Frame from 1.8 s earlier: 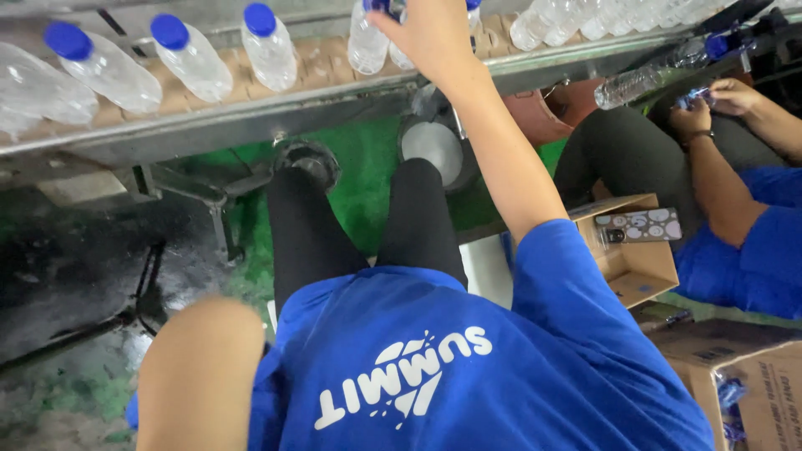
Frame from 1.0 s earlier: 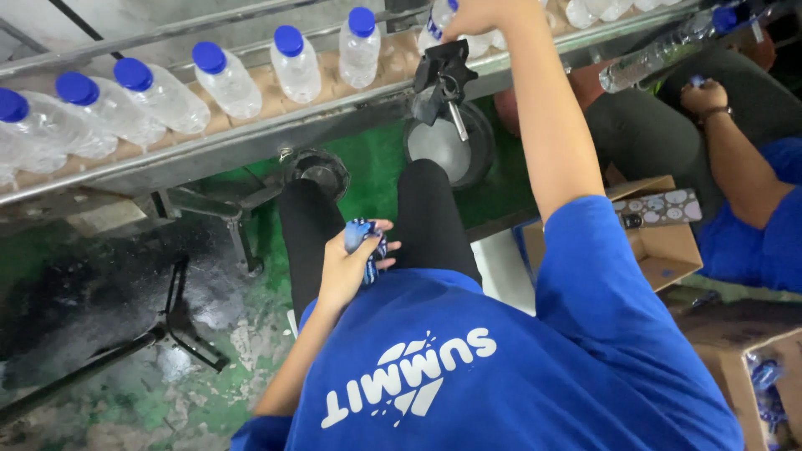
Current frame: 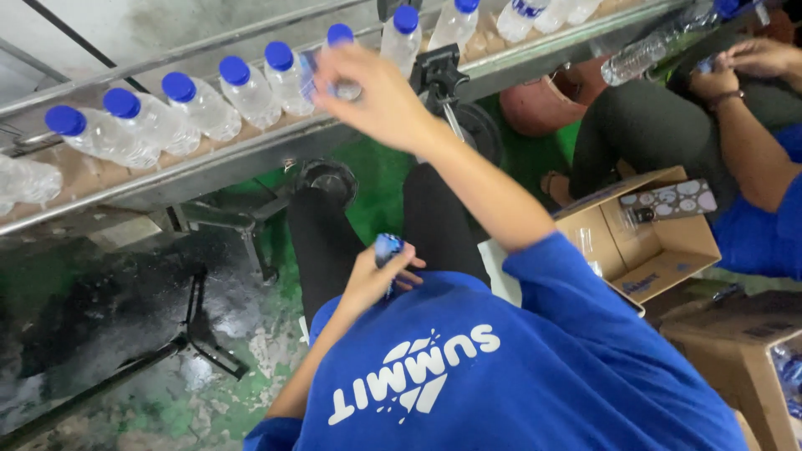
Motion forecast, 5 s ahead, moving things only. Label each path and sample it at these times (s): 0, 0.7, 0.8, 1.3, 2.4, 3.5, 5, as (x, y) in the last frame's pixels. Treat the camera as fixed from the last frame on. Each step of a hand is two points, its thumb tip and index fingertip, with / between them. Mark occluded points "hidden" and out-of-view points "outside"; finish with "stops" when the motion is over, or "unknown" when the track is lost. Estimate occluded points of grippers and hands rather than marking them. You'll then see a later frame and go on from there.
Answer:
bunch of blue sleeve labels: (388, 257) (380, 256) (385, 247) (367, 235) (361, 241) (352, 236) (368, 246)
blue sleeve label: (308, 75) (356, 52) (370, 46) (428, 37) (428, 37) (428, 37) hidden
blue sleeve label: hidden hidden hidden (380, 207) (374, 44) outside outside
blue sleeve label: hidden hidden hidden hidden hidden (348, 213) outside
left hand: (408, 249)/(412, 249) (391, 256)/(402, 240) (395, 251)/(405, 235) (383, 219)/(385, 216) (376, 230)/(382, 232) (366, 216)/(367, 214) (386, 230)/(390, 234)
right hand: (314, 103)/(326, 101) (354, 74)/(338, 39) (361, 74)/(346, 26) (389, 225)/(386, 213) (377, 69)/(371, 24) (359, 210)/(359, 202) (397, 76)/(406, 76)

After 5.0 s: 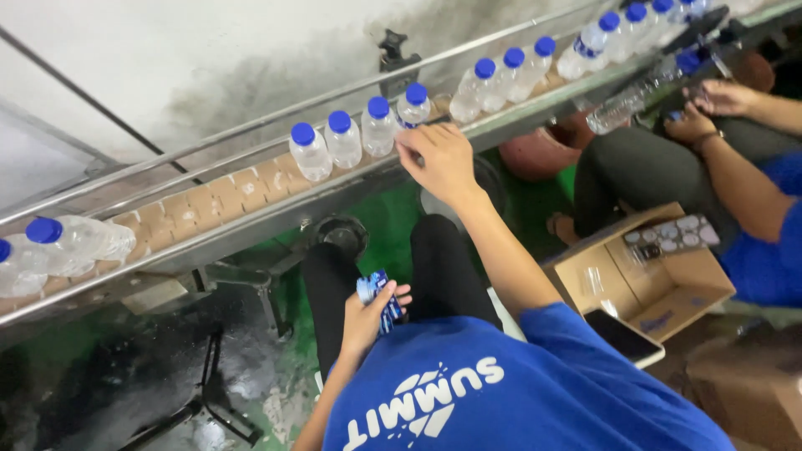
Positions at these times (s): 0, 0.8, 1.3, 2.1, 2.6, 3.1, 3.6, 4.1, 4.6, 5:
bunch of blue sleeve labels: (380, 298) (381, 298) (377, 295) (366, 299) (379, 299) (388, 303) (361, 295) (375, 255) (342, 196) (337, 201)
blue sleeve label: hidden hidden hidden (202, 310) (284, 168) (656, 41) stops
blue sleeve label: hidden hidden hidden hidden hidden hidden hidden (389, 274) (332, 152) (365, 138)
left hand: (396, 281)/(400, 285) (403, 282)/(402, 289) (393, 271)/(396, 281) (364, 278)/(384, 280) (388, 274)/(400, 281) (397, 303)/(405, 289) (374, 280)/(374, 280) (391, 250)/(394, 253) (342, 207)/(333, 185) (338, 205)/(332, 181)
right hand: (399, 146)/(406, 146) (400, 137)/(401, 139) (386, 283)/(380, 249) (319, 177)/(322, 167) (349, 145)/(335, 116) (385, 133)/(371, 90) (388, 214)/(386, 204) (400, 241)/(399, 236) (341, 130)/(343, 115) (376, 143)/(364, 102)

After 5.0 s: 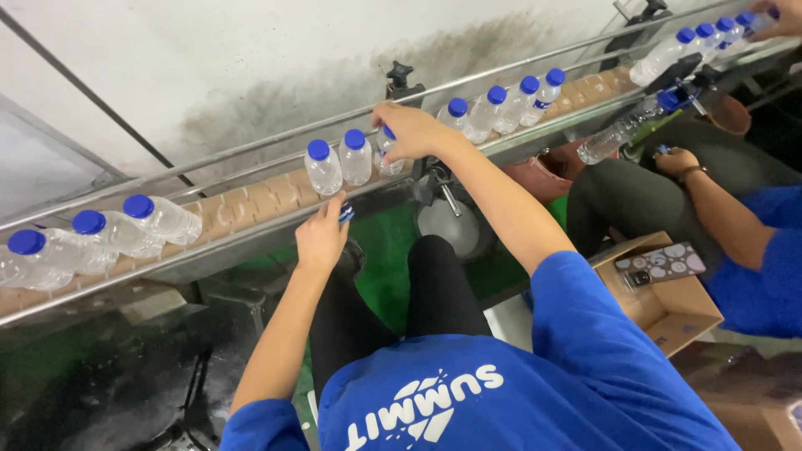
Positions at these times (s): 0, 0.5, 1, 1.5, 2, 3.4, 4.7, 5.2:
bunch of blue sleeve labels: (343, 215) (364, 279) (362, 293) (352, 285) (357, 292) (363, 305) (378, 299) (376, 295)
blue sleeve label: (386, 147) (454, 123) (454, 123) (454, 123) (454, 123) (454, 123) hidden hidden
blue sleeve label: hidden hidden hidden (363, 264) (371, 237) (431, 127) (657, 59) (657, 59)
left hand: (344, 220)/(340, 197) (378, 282)/(376, 273) (376, 280)/(377, 275) (367, 268)/(368, 274) (362, 274)/(375, 282) (377, 285)/(382, 298) (386, 285)/(386, 286) (385, 291)/(379, 279)
right hand: (384, 163)/(375, 124) (401, 155)/(404, 148) (401, 161)/(402, 160) (373, 272)/(368, 249) (370, 241)/(375, 232) (434, 139)/(423, 108) (381, 260)/(379, 264) (380, 261)/(379, 266)

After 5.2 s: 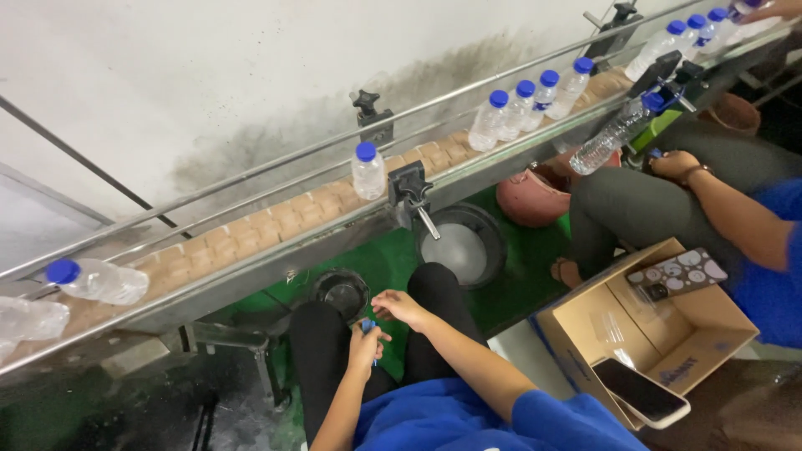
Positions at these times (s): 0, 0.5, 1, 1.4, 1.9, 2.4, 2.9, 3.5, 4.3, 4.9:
bunch of blue sleeve labels: (370, 336) (371, 334) (370, 331) (367, 330) (358, 293) (331, 289) (346, 306) (315, 283) (279, 263) (371, 331)
clear water bottle with blue cap: (489, 121) (489, 121) (489, 121) (556, 80) (472, 105) (290, 295) (329, 316) (311, 274) (258, 247) (314, 186)
left hand: (378, 330)/(373, 318) (379, 332)/(378, 320) (379, 331)/(373, 315) (376, 332)/(369, 316) (384, 295)/(377, 275) (381, 313)/(363, 276) (388, 338)/(372, 307) (349, 296)/(325, 273) (335, 257)/(268, 236) (381, 318)/(383, 309)
right hand: (371, 299)/(371, 304) (368, 304)/(370, 308) (528, 156)/(530, 155) (570, 72)/(573, 62) (545, 122)/(554, 92) (369, 232)/(343, 218) (376, 294)/(375, 272) (345, 242)/(365, 239) (298, 224)/(301, 197) (357, 264)/(350, 254)

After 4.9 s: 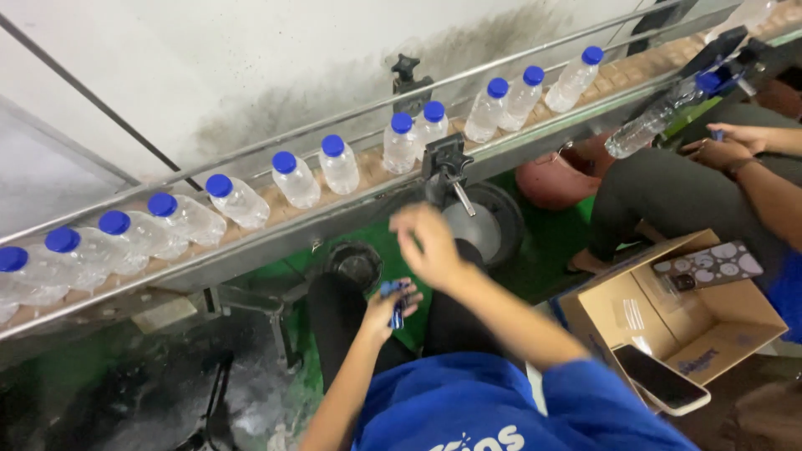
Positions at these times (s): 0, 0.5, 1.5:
blue sleeve label: hidden (397, 286) (373, 156)
left hand: (405, 290)/(407, 281) (396, 287)/(398, 290) (388, 294)/(396, 287)
right hand: (394, 233)/(387, 223) (397, 286)/(398, 280) (378, 165)/(368, 131)

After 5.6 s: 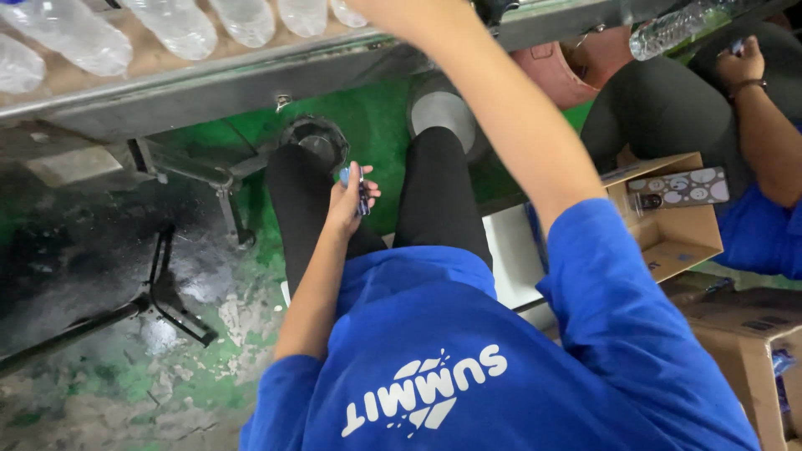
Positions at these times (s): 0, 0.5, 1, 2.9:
left hand: (354, 162)/(371, 169) (358, 160)/(373, 169) (364, 177)/(368, 171) (366, 169)/(371, 178)

